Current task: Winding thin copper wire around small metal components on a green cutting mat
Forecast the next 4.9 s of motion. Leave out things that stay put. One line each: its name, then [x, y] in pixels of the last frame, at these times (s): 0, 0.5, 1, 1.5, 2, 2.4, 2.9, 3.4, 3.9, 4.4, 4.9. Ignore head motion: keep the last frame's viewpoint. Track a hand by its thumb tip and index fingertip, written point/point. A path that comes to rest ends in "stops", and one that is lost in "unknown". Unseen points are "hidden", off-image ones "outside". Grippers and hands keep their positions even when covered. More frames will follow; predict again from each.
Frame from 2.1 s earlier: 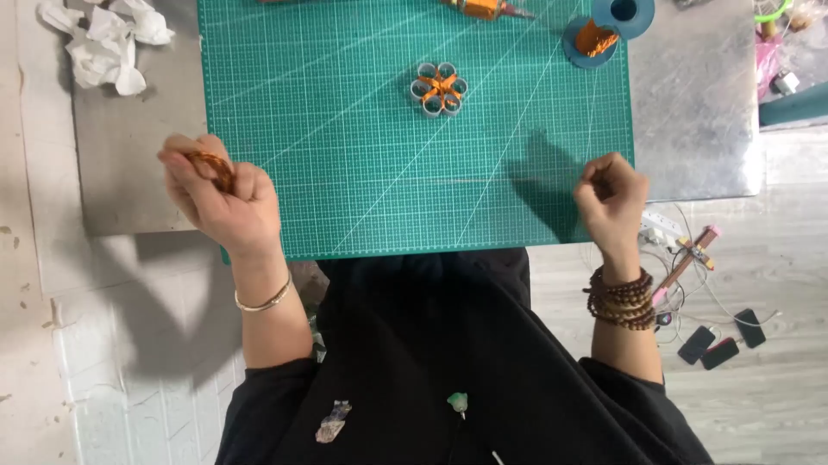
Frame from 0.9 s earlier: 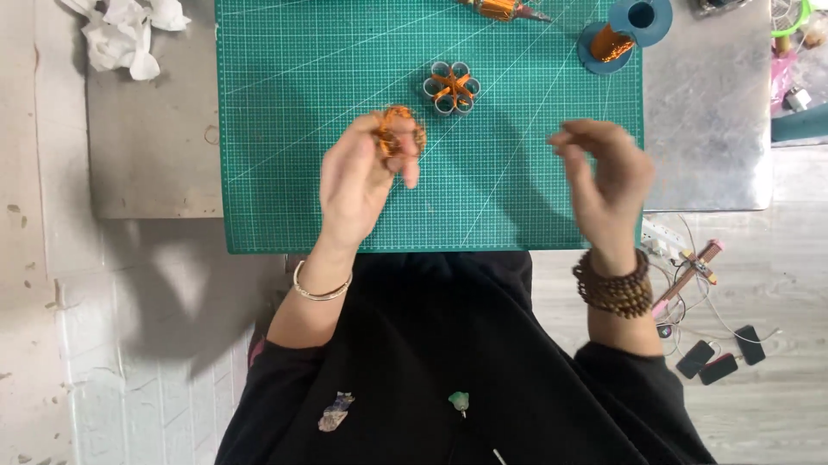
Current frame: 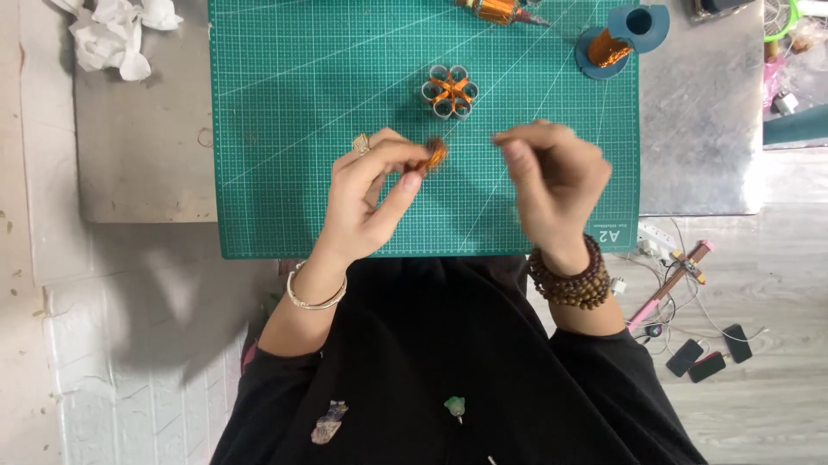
small ring coil wound with copper wire: [432, 156] [367, 119] [397, 142] [366, 145] [423, 155] [435, 164] [447, 151] [427, 149] [430, 156] [432, 157] [433, 176]
left hand: [418, 174]/[433, 156] [371, 142]/[368, 129] [402, 156]/[403, 149] [347, 154]/[357, 142] [421, 160]/[421, 150] [425, 172]/[420, 136] [436, 180]/[445, 137] [429, 173]/[416, 134] [436, 179]/[422, 145] [434, 182]/[419, 142] [439, 194]/[431, 152]
right hand: [509, 134]/[492, 138] [479, 194]/[471, 207] [629, 187]/[598, 178] [545, 153]/[539, 158] [450, 178]/[444, 173] [449, 176]/[442, 182] [453, 176]/[457, 173] [447, 180]/[452, 172] [450, 177]/[447, 179] [446, 195]/[445, 199] [449, 178]/[444, 160]

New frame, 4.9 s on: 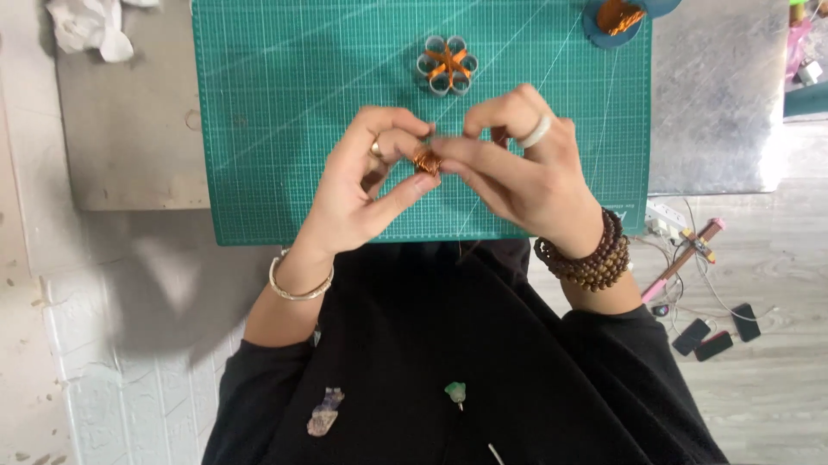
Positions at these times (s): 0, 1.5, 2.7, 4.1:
small ring coil wound with copper wire: [426, 158] [407, 143] [259, 94] [364, 134]
left hand: [432, 177]/[422, 131] [410, 158]/[405, 124] [245, 114]/[237, 110] [388, 150]/[391, 148]
right hand: [442, 159]/[437, 140] [439, 169]/[437, 168] [706, 134]/[710, 130] [408, 156]/[401, 153]

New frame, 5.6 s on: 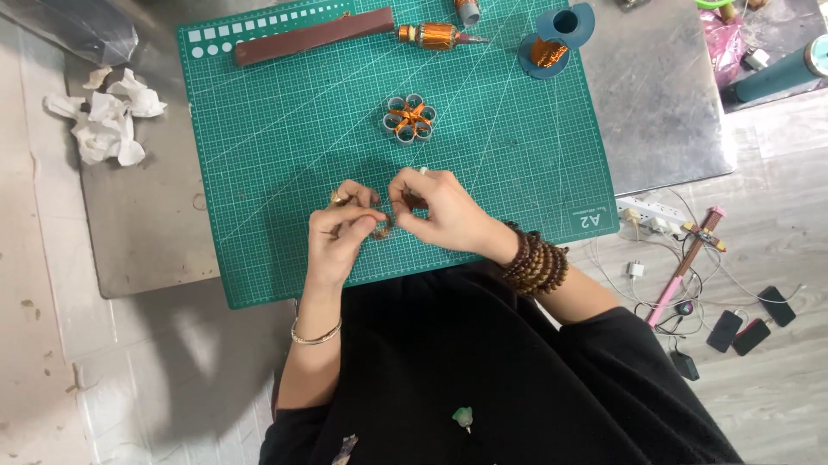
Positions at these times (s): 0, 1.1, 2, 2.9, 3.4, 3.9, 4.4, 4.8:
small ring coil wound with copper wire: [379, 226] [369, 209] [298, 203] hidden hidden [232, 177] [374, 184] [375, 212]
left hand: [376, 217]/[384, 214] [375, 216]/[380, 217] [314, 204]/[313, 210] [203, 204]/[209, 206] [158, 222]/[172, 228] [246, 172]/[245, 183] [388, 190]/[398, 194] [384, 204]/[392, 213]
right hand: [396, 210]/[394, 209] [402, 212]/[408, 217] [575, 148]/[579, 147] [779, 149]/[781, 154] [802, 159]/[802, 161] [803, 129]/[794, 126] [431, 209]/[428, 181] [450, 167]/[443, 172]

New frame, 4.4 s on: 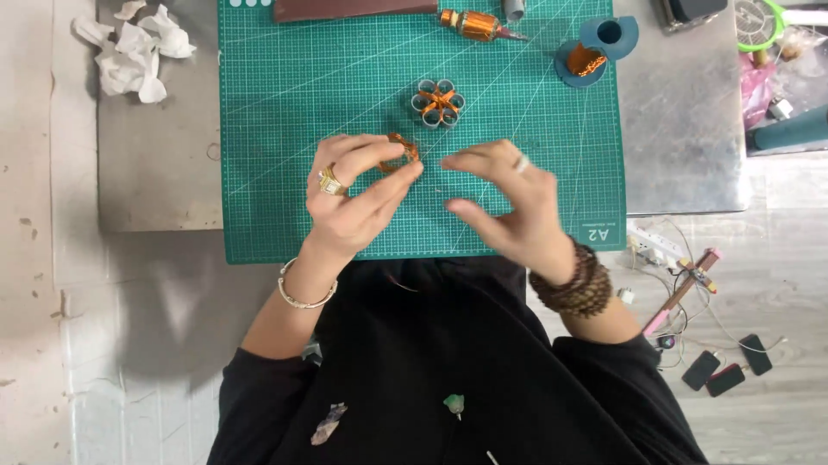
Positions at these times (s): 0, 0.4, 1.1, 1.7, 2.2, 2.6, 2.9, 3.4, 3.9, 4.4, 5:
small ring coil wound with copper wire: [399, 154] [393, 184] [382, 186] [360, 188] [338, 161] [405, 185] [410, 204] [412, 205] [416, 167] [430, 168] [431, 160]
left hand: [411, 164]/[421, 168] [404, 177]/[410, 188] [402, 170]/[405, 178] [375, 172]/[382, 178] [352, 140]/[352, 147] [432, 191]/[415, 161] [441, 224]/[414, 200] [445, 223]/[413, 210] [425, 202]/[409, 137] [428, 186]/[415, 166] [415, 177]/[420, 176]
right hand: [452, 189]/[453, 160] [477, 151]/[468, 155] [422, 177]/[411, 167] [472, 159]/[471, 164] [730, 116]/[725, 101] [520, 190]/[533, 159] [454, 209]/[439, 191] [443, 219]/[439, 215] [441, 194]/[438, 189] [439, 194]/[449, 179] [432, 193]/[444, 184]

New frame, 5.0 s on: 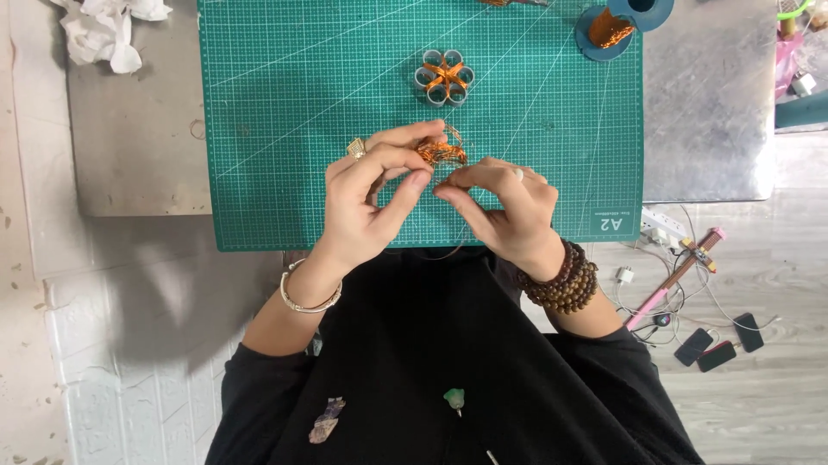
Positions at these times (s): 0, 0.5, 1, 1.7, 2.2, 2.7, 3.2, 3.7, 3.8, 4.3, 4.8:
small ring coil wound with copper wire: [441, 154] [447, 156] [460, 156] [574, 98] [670, 82] [552, 137] [458, 123] [439, 135] [432, 141] [413, 158] [419, 162]
left hand: [423, 173]/[429, 171] [433, 171]/[436, 170] [417, 190]/[419, 205] [320, 165]/[307, 176] [117, 129]/[127, 184] [359, 134]/[377, 111] [456, 131]/[459, 115] [421, 132]/[453, 128] [409, 125]/[446, 123] [439, 152]/[455, 143] [439, 149]/[438, 153]
right hand: [440, 186]/[454, 178] [436, 170]/[435, 124] [465, 152]/[452, 152] [575, 90]/[569, 89] [667, 70]/[670, 72] [536, 128]/[555, 129] [502, 139]/[498, 102] [469, 142]/[461, 144] [469, 141]/[462, 140] [468, 143]/[466, 141] [459, 150]/[457, 144]

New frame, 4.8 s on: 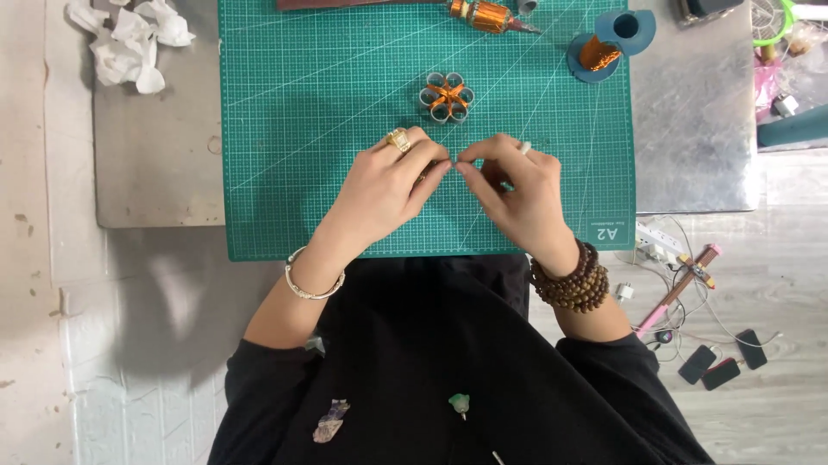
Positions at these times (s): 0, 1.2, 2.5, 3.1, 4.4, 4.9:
small ring coil wound with copper wire: [424, 173] hidden hidden hidden hidden [266, 156]
left hand: [444, 161]/[442, 165] [431, 180]/[439, 171] [360, 148]/[372, 151] [402, 165]/[405, 163] [290, 112]/[292, 125] [301, 132]/[300, 134]
right hand: [462, 162]/[460, 156] [453, 177]/[456, 178] [585, 150]/[585, 147] [489, 216]/[442, 168] [624, 145]/[621, 153] [735, 151]/[736, 154]

